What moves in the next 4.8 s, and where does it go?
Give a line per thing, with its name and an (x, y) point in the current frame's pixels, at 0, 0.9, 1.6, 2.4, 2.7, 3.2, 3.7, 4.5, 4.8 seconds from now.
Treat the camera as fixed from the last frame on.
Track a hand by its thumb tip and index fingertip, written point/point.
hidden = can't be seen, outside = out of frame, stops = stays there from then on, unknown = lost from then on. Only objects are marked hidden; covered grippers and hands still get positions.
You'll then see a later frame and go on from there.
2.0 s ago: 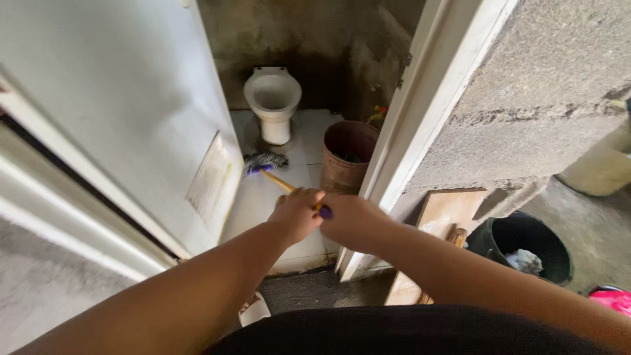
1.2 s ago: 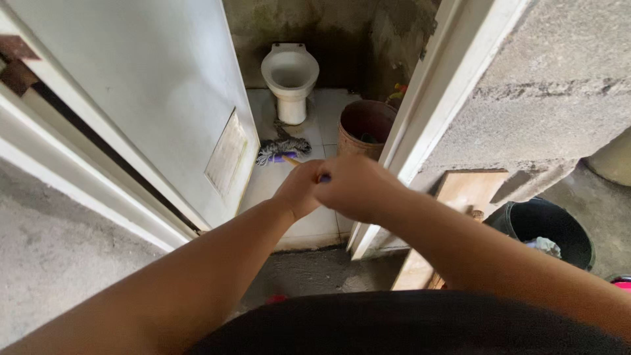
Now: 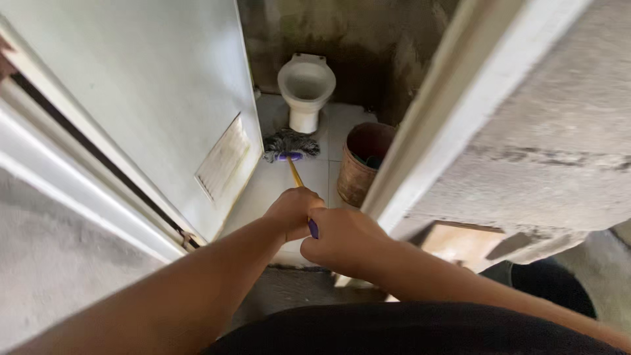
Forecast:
string mop with yellow and purple handle: (295, 173) (373, 301) outside outside (334, 305) outside (332, 325) (335, 296) outside
left hand: (315, 222)/(311, 220) (421, 333)/(403, 339) (490, 332)/(472, 320) (462, 354)/(447, 334) (379, 354)/(369, 335) (432, 333)/(428, 324) (393, 334)/(382, 331) (385, 321)/(371, 313) (449, 332)/(429, 330)
right hand: (315, 249)/(323, 240) outside outside outside outside outside outside outside outside

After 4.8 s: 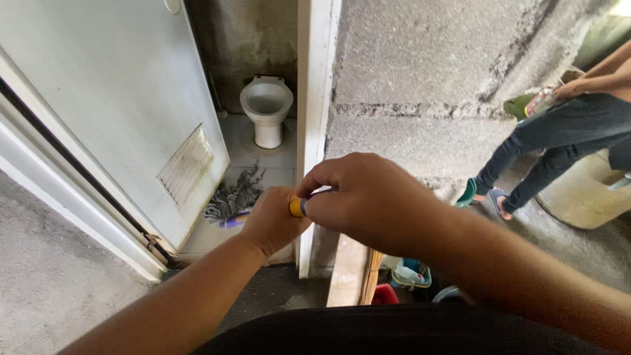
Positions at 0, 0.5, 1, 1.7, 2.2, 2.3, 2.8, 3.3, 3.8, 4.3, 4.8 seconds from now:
string mop with yellow and purple handle: (245, 217) (242, 202) (238, 216) (248, 205) (249, 214) (253, 210) (245, 217) (257, 203) (258, 215) (252, 210) (241, 205)
left hand: (314, 216)/(304, 218) (295, 235)/(278, 229) (313, 203)/(306, 200) (305, 223)/(293, 227) (303, 232)/(306, 224) (296, 238)/(294, 236) (322, 190)/(316, 199) (307, 227)/(302, 233) (328, 200)/(322, 208) (298, 247)/(291, 245) (305, 199)/(299, 202)
right hand: (315, 208)/(306, 204) (293, 247)/(282, 239) (310, 180)/(311, 188) (307, 236)/(301, 232) (307, 223)/(308, 230) (304, 243)/(302, 247) (330, 151)/(322, 157) (309, 230)/(310, 237) (358, 160)/(351, 172) (308, 262)/(303, 263) (314, 169)/(313, 184)

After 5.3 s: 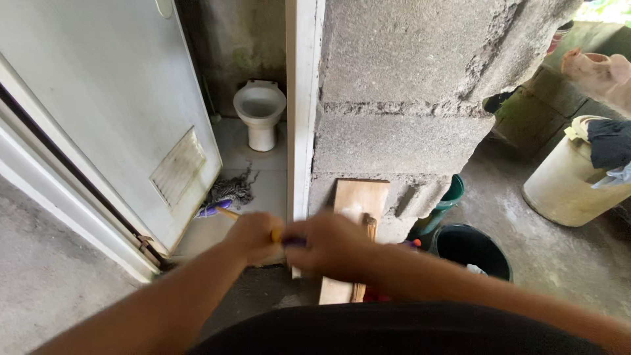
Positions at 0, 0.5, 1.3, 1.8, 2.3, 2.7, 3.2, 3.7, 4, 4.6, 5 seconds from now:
string mop with yellow and purple handle: (230, 214) (246, 215) (240, 219) (229, 195) (211, 216) (234, 194) (231, 209) (241, 253) (290, 251) (428, 341) (427, 315)
left hand: (279, 240)/(279, 239) (308, 215)/(301, 216) (315, 195)/(310, 195) (240, 248)/(230, 224) (263, 223)/(257, 199) (257, 242)/(240, 209) (274, 251)/(265, 210) (318, 237)/(312, 240) (326, 267)/(315, 262) (446, 308)/(430, 301) (454, 335)/(443, 317)
right hand: (294, 251)/(281, 246) (321, 192)/(318, 204) (326, 148)/(327, 168) (256, 180)/(264, 189) (244, 224)/(248, 225) (267, 208)/(263, 204) (272, 256)/(272, 245) (355, 224)/(339, 232) (354, 303)/(354, 315) outside outside

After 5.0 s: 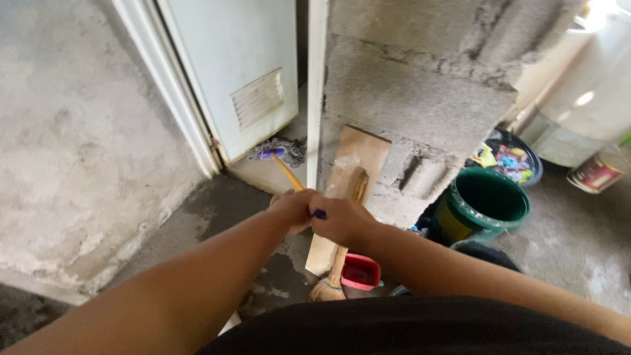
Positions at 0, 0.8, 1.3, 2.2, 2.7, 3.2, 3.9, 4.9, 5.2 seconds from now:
string mop with yellow and purple handle: (288, 174) (262, 150) (246, 120) (245, 125) (253, 131) (216, 109) (203, 72) (232, 41) (226, 26)
left hand: (316, 210)/(319, 200) (292, 197)/(294, 193) (301, 137)/(305, 127) (297, 144)/(298, 139) (303, 168)/(303, 163) (265, 135)/(269, 132) (266, 105)/(262, 106) (255, 88)/(250, 86) (254, 67)/(244, 67)
right hand: (317, 220)/(314, 212) (283, 202)/(281, 203) (286, 121)/(282, 125) (277, 126)/(281, 132) (286, 155)/(282, 153) (232, 110)/(241, 123) (229, 72)/(238, 81) (236, 62)/(241, 63) (229, 41)/(234, 43)

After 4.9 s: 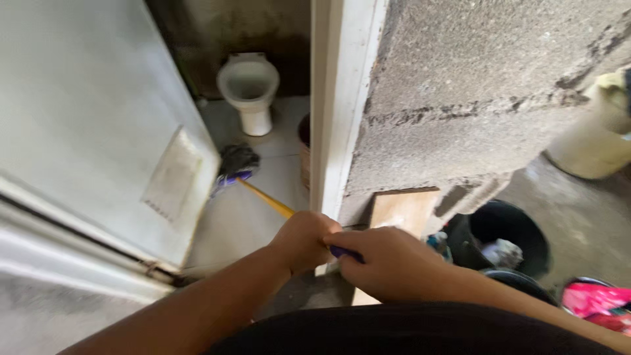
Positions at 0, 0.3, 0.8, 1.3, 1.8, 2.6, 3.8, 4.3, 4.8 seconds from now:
string mop with yellow and purple handle: (266, 198) (235, 172) (185, 133) (194, 117) (180, 139) (223, 151) (225, 155) (228, 116) (241, 121)
left hand: (338, 248)/(327, 249) (315, 215)/(295, 221) (245, 169)/(246, 153) (161, 203)/(170, 189) (197, 178)/(206, 162) (221, 198)/(225, 184) (303, 195)/(286, 193) (261, 148)/(265, 131) (224, 176)/(233, 149)
right hand: (342, 260)/(326, 241) (297, 222)/(286, 209) (222, 157)/(227, 155) (220, 129)/(226, 129) (232, 173)/(245, 168) (277, 188)/(280, 180) (251, 188)/(266, 187) (223, 138)/(233, 135) (250, 160)/(258, 157)

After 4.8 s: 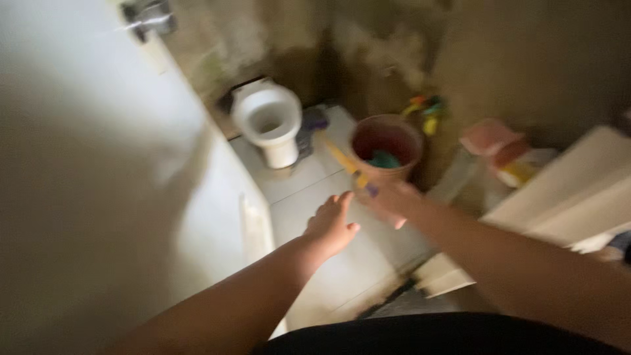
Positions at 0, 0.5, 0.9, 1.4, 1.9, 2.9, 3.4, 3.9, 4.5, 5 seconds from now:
string mop with yellow and purple handle: (338, 156) (369, 181) (367, 157) (426, 292) (494, 352) (431, 264) (372, 232) (425, 268) (408, 252) (426, 329)
left hand: (356, 227)/(349, 191) (433, 213)/(435, 200) (384, 237)/(376, 198) (479, 333)/(476, 308) outside (557, 318)/(535, 308) (427, 259)/(418, 250) outside/(582, 331) (461, 279)/(458, 266) (472, 324)/(459, 314)
right hand: (369, 198)/(369, 190) (456, 233)/(449, 222) (403, 182)/(400, 173) outside outside outside (543, 301)/(531, 302) outside outside outside

